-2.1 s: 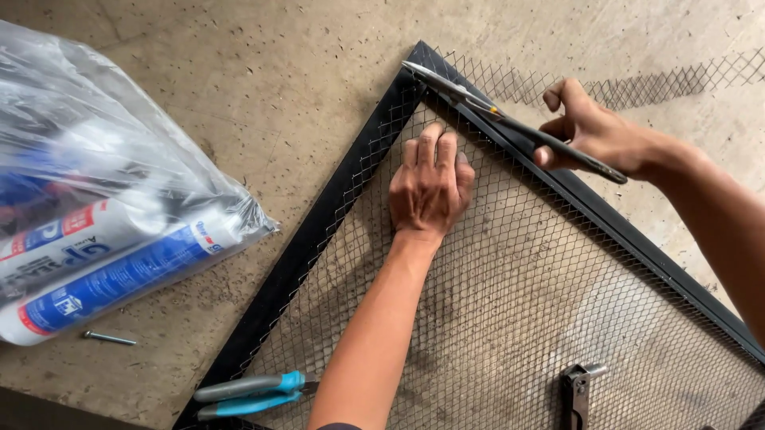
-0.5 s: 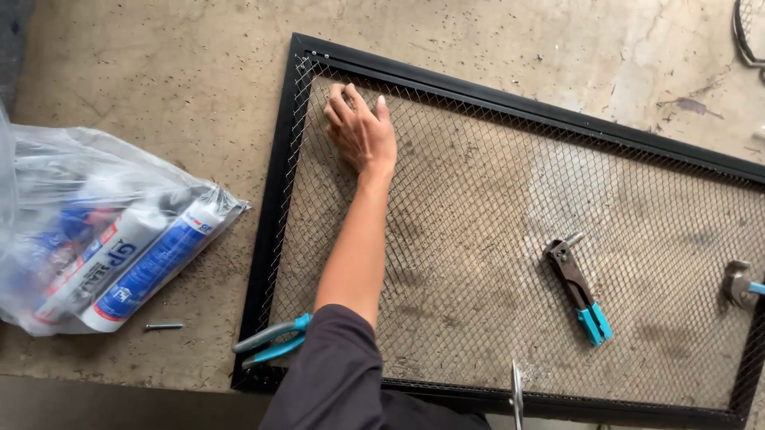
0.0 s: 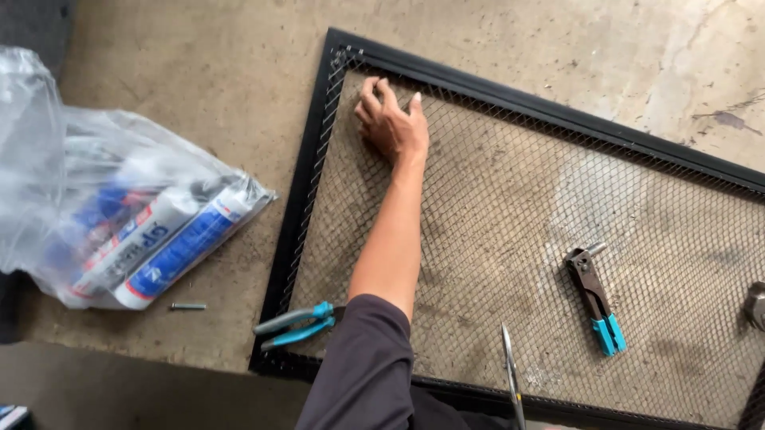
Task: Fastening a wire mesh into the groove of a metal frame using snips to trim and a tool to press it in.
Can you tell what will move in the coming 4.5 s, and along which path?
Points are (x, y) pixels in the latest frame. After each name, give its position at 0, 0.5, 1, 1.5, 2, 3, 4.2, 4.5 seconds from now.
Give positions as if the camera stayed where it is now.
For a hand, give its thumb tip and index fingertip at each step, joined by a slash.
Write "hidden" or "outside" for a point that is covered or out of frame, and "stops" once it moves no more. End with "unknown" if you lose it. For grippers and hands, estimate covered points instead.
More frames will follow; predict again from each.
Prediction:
grey tin snips: hidden (507, 395) (491, 423) outside outside (160, 333) (163, 396) outside
wire mesh sheet: (526, 257) (502, 277) (502, 277) (502, 277) (522, 302) (432, 318) (460, 312) (465, 296)

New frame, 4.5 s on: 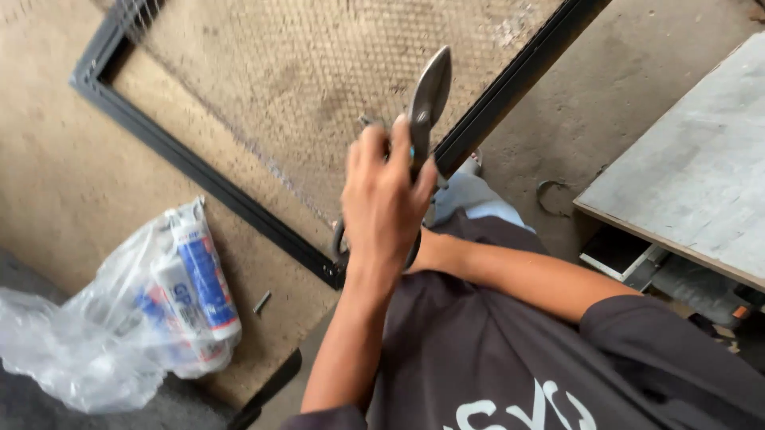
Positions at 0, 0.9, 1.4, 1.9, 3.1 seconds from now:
grey tin snips: (412, 149) (496, 28) (485, 34) stops
blue-handled pliers: (373, 124) (373, 124) (401, 146) (393, 168) (384, 171)
wire mesh sheet: (335, 72) (322, 32) (331, 36) (332, 39) (360, 92)
left hand: (426, 159)/(397, 121) (506, 33)/(498, 5) (409, 171)/(417, 100) (397, 164)/(377, 129) (316, 242)/(290, 217)
right hand: (368, 251)/(348, 236) (376, 232)/(373, 227) (336, 246)/(337, 246) (323, 237)/(319, 214) (374, 211)/(347, 195)

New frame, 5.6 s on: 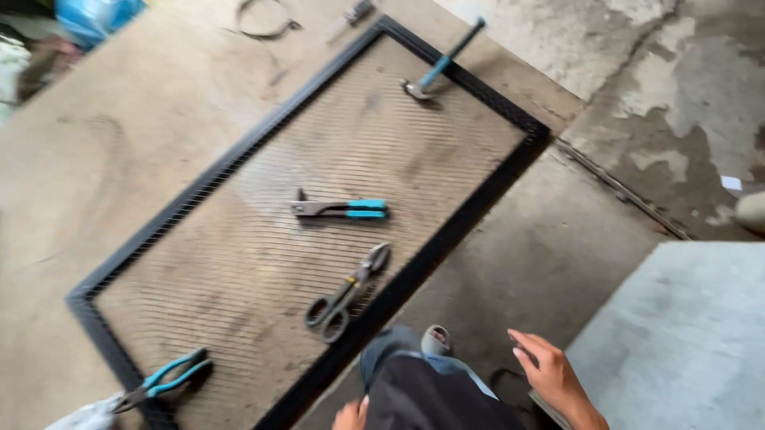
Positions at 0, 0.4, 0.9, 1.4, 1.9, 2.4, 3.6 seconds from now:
wire mesh sheet: (317, 227) (317, 227) (317, 227) (317, 227) (348, 239) (344, 239) (343, 183)
left hand: (375, 393)/(369, 402) (455, 216)/(443, 198) (514, 169)/(484, 159) (503, 202)/(474, 197) (459, 236)/(438, 215) (420, 219)/(394, 212) (514, 150)/(512, 162)
right hand: (519, 352)/(510, 332) (569, 269)/(559, 256) (658, 185)/(642, 178) (587, 130)/(567, 126) (468, 221)/(443, 213) (460, 215)/(437, 196) (557, 136)/(541, 134)

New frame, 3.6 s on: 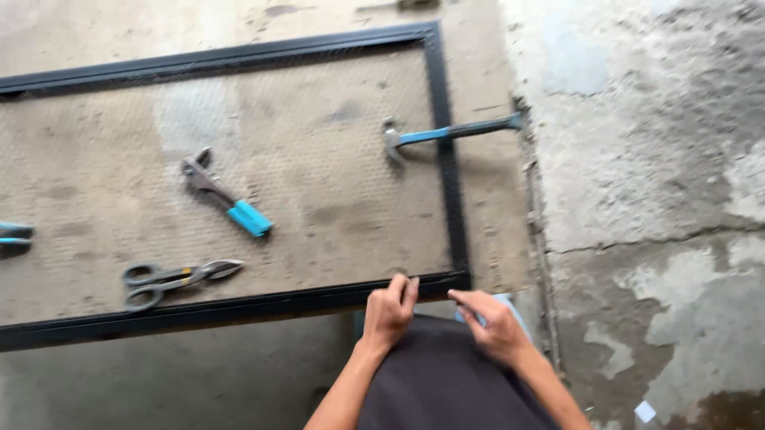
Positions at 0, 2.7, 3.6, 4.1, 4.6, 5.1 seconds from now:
wire mesh sheet: (227, 185) (333, 206) stops
left hand: (417, 284)/(408, 291) outside outside outside outside outside

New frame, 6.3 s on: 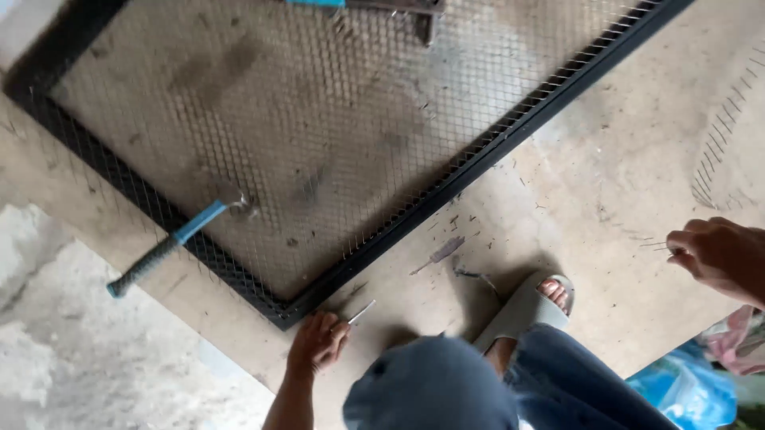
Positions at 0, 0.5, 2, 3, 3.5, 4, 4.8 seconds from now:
wire mesh sheet: (323, 107) (323, 107) (323, 107) (325, 133) (330, 146) (329, 153) (326, 160)
black-handled screwdriver: (356, 317) (356, 317) (356, 317) (461, 257) (488, 247) (469, 226) (461, 215)
thin wire mesh offcut: (639, 236) (586, 236) stops
left hand: (346, 338)/(345, 331) (357, 323)/(356, 313) outside (424, 229)/(413, 178) (424, 224)/(409, 193) (424, 222)/(412, 202) (423, 219)/(413, 203)
right hand: (668, 264)/(677, 258) (560, 239)/(566, 226) (499, 180)/(522, 157) (455, 294)/(466, 254) (495, 276)/(486, 244) (483, 244)/(465, 224) (477, 231)/(459, 220)

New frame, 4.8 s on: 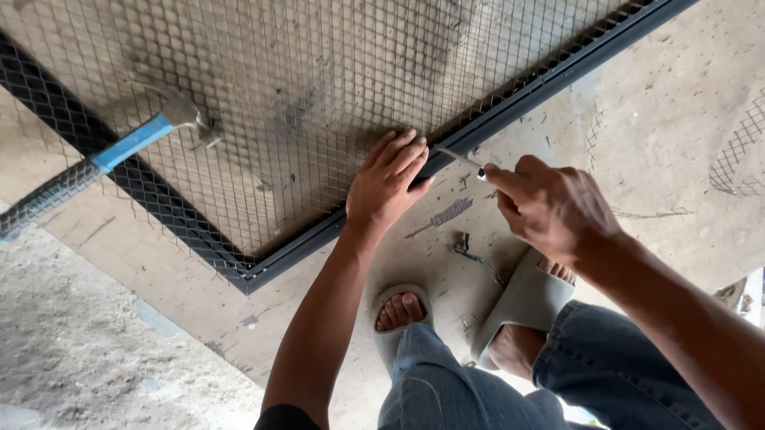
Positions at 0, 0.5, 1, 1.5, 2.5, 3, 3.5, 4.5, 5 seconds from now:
wire mesh sheet: (317, 84) (316, 81) (315, 88) (315, 69) outside outside (314, 37) (310, 59) (312, 81)
black-handled screwdriver: (482, 172) (460, 154) (475, 177) (476, 153) (481, 167) (502, 161) (504, 161) (458, 132) (495, 156)
right hand: (510, 191)/(488, 175) (487, 167)/(474, 162) (493, 191)/(481, 177) (487, 155)/(482, 151) (475, 189)/(477, 197) (496, 195)/(485, 176) (515, 179)/(510, 173) (482, 157)/(489, 166) (507, 157)/(500, 153)

